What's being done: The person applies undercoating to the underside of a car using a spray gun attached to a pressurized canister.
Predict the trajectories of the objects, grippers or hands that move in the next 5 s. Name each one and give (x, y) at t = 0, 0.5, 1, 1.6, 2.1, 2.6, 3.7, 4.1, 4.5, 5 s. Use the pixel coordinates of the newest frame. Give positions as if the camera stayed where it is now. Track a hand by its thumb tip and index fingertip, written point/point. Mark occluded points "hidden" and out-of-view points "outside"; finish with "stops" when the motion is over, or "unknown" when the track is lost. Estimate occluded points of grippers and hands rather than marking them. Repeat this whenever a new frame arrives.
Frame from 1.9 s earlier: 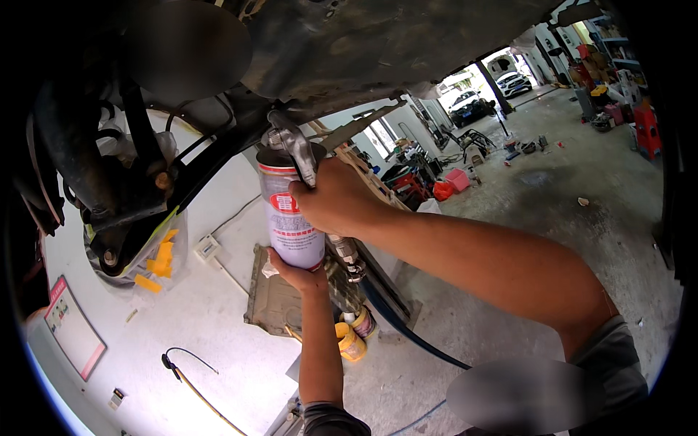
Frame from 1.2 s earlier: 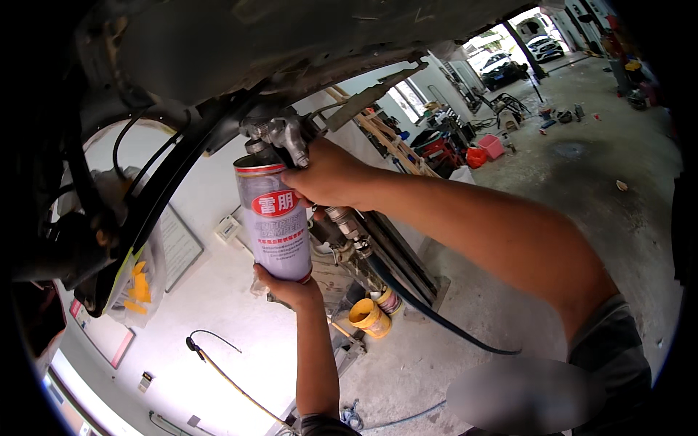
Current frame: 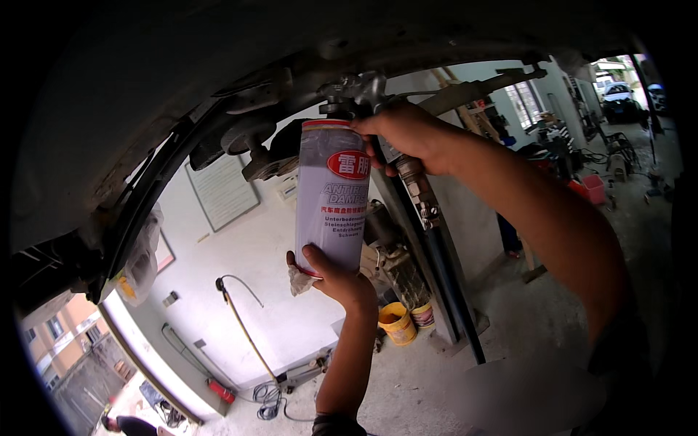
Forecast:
spray gun with undercoating canister: (333, 183) (350, 164) (327, 165) (350, 174) (386, 185) (372, 209) (468, 170) (483, 158) (480, 158) (484, 133)
small white rag: (299, 281) (329, 277) (323, 281) (316, 287) (317, 287) (302, 310) (426, 274) (446, 247) (429, 237) (438, 202)
left hand: (304, 250)/(295, 246) (338, 235)/(301, 250) unknown
right hand: (353, 128)/(360, 143) (374, 110)/(378, 126) (347, 112)/(350, 126) (385, 128)/(387, 142) (440, 164)/(437, 186) (437, 190)/(437, 217) (518, 153)/(523, 168) (528, 150)/(527, 160) (531, 150)/(529, 157) (524, 127)/(522, 138)

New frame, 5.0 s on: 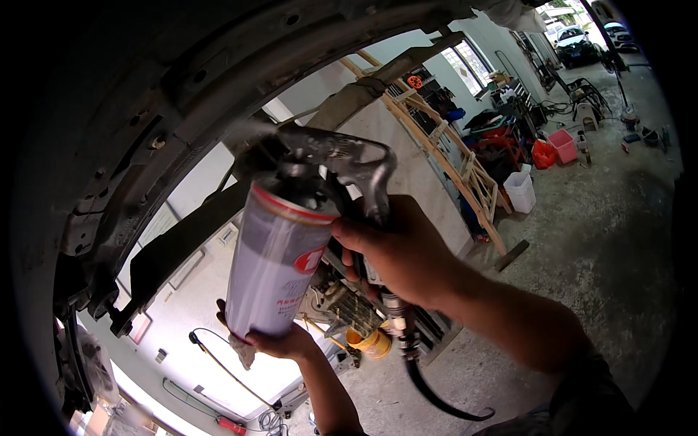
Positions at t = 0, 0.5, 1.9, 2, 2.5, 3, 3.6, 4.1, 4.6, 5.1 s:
spray gun with undercoating canister: (281, 242) (344, 198) (424, 150) (437, 136) (460, 119) (483, 105) (501, 75) (490, 50) (519, 41) (533, 56)
small white rag: (242, 351) (280, 323) (364, 287) (371, 260) (405, 231) (443, 212) (485, 149) (511, 131) (530, 107) (556, 125)
left hand: (242, 339)/(221, 316) (284, 309)/(261, 283) (373, 264)/(334, 245) (388, 236)/(345, 220) (423, 206)/(378, 194) (454, 184)/(415, 181) (494, 131)/(453, 131) (507, 106)/(475, 118) (529, 82)/(503, 95) (552, 104)/(528, 114)
right hand: (331, 230)/(337, 246) (416, 173)/(417, 192) (489, 130)/(487, 142) (497, 125)/(494, 135) (513, 110)/(511, 119) (532, 89)/(530, 96) (530, 64)/(532, 73) (501, 22)/(501, 31) (523, 15)/(524, 19) (543, 33)/(543, 41)

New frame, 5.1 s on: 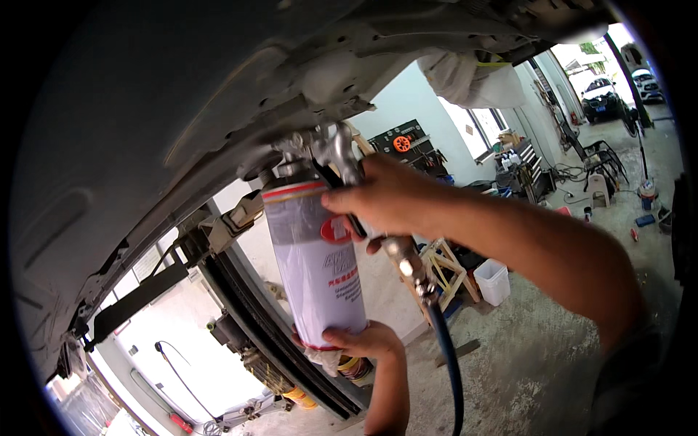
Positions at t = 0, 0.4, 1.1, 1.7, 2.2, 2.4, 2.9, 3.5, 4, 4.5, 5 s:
spray gun with undercoating canister: (313, 251) (387, 219) (352, 247) (335, 282) (378, 263) (385, 264) (362, 267) (340, 286) (248, 345) (225, 335) (233, 337)
small white rag: (324, 359) (334, 321) (279, 342) (266, 392) (275, 367) (290, 373) (269, 384) (252, 400) outside (199, 429) (178, 416)
left hand: (321, 335)/(294, 330) (340, 302)/(323, 284) (287, 329)/(272, 305) (268, 378)/(254, 353) (280, 358)/(262, 317) (296, 365)/(275, 329) (275, 375)/(250, 336) (257, 388)/(227, 347) (214, 434)/(194, 407) (205, 409)/(185, 390) (182, 414)/(170, 381)
right hand: (327, 205)/(339, 216) (432, 191)/(434, 211) (419, 232)/(418, 251) (411, 255)/(414, 275) (463, 258)/(458, 281) (474, 257)/(471, 271) (462, 248)/(459, 266) (438, 264)/(435, 276) (306, 319)/(314, 339) (259, 304)/(262, 325) (280, 337)/(282, 346)

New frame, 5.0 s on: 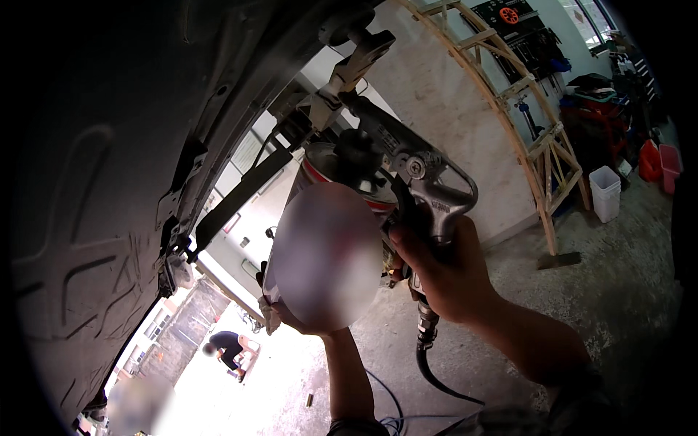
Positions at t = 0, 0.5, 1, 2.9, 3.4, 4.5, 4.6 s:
spray gun with undercoating canister: (333, 223) (285, 254) (264, 260) (337, 340) hidden (328, 386) (327, 389)
small white rag: (269, 316) (251, 324) (236, 331) hidden hidden hidden hidden
left hand: (273, 314)/(264, 278) (258, 333)/(250, 314) (263, 311)/(236, 310) (309, 379)/(309, 367) (387, 354)/(405, 342) (366, 374)/(378, 388) (368, 377)/(379, 391)
right hand: (390, 228)/(391, 238) (312, 232)/(327, 254) (287, 244)/(298, 264) (371, 370)/(376, 361) (423, 369)/(438, 353) (280, 386)/(283, 386) (279, 384)/(282, 385)

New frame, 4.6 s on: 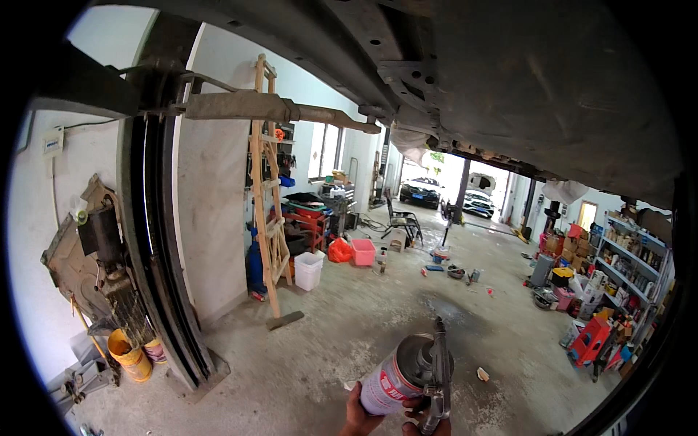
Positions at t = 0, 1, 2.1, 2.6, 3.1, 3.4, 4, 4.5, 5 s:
spray gun with undercoating canister: (399, 376) (340, 230) (396, 171) (378, 171) (365, 172) (355, 172) (342, 163) (350, 162) (355, 171)
left hand: (356, 383)/(379, 375) (322, 247)/(346, 245) (385, 173)/(398, 174) (376, 170)/(389, 171) (372, 177)/(384, 178) (365, 177)/(377, 180) (352, 177)/(363, 176) (359, 177)/(370, 178) (367, 182)/(382, 184)
right hand: (408, 421)/(418, 399) (321, 237)/(334, 234) (389, 173)/(391, 180) (368, 169)/(368, 178) (339, 167)/(338, 178) (325, 167)/(326, 178) (317, 149)/(322, 159) (324, 152)/(329, 162) (324, 159)/(325, 172)

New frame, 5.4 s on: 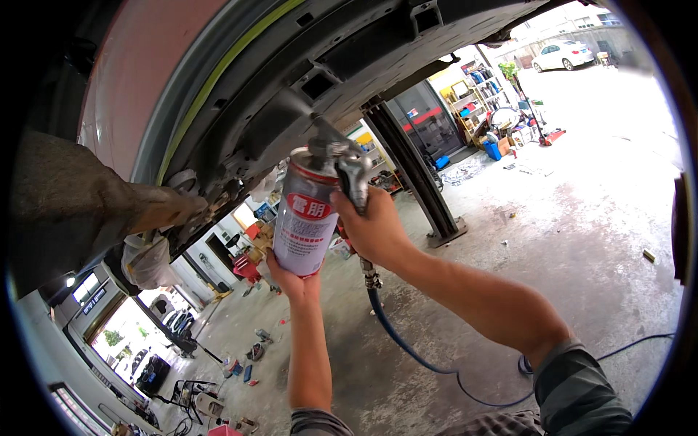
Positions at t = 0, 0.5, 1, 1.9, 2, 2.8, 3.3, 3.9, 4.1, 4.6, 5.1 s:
spray gun with undercoating canister: (309, 209) (322, 212) (396, 171) (490, 108) (503, 101) (544, 83) (527, 97) (535, 76) (538, 75) (536, 100) (537, 125)
left hand: (267, 252)/(284, 232) (287, 262)/(302, 239) (338, 218)/(352, 196) (417, 148)/(427, 132) (435, 137)/(446, 123) (499, 119)/(506, 108) (491, 152)/(479, 134) (498, 130)/(469, 122) (508, 127)/(475, 120) (502, 169)/(472, 157) (520, 217)/(503, 191)
right hand: (332, 200)/(341, 212) (347, 191)/(360, 202) (450, 145)/(456, 171) (541, 102)/(543, 123) (557, 93)/(560, 114) (579, 83)/(582, 98) (573, 90)/(577, 103) (580, 61)/(583, 76) (581, 62)/(586, 82) (580, 75)/(583, 90) (569, 83)/(575, 106)

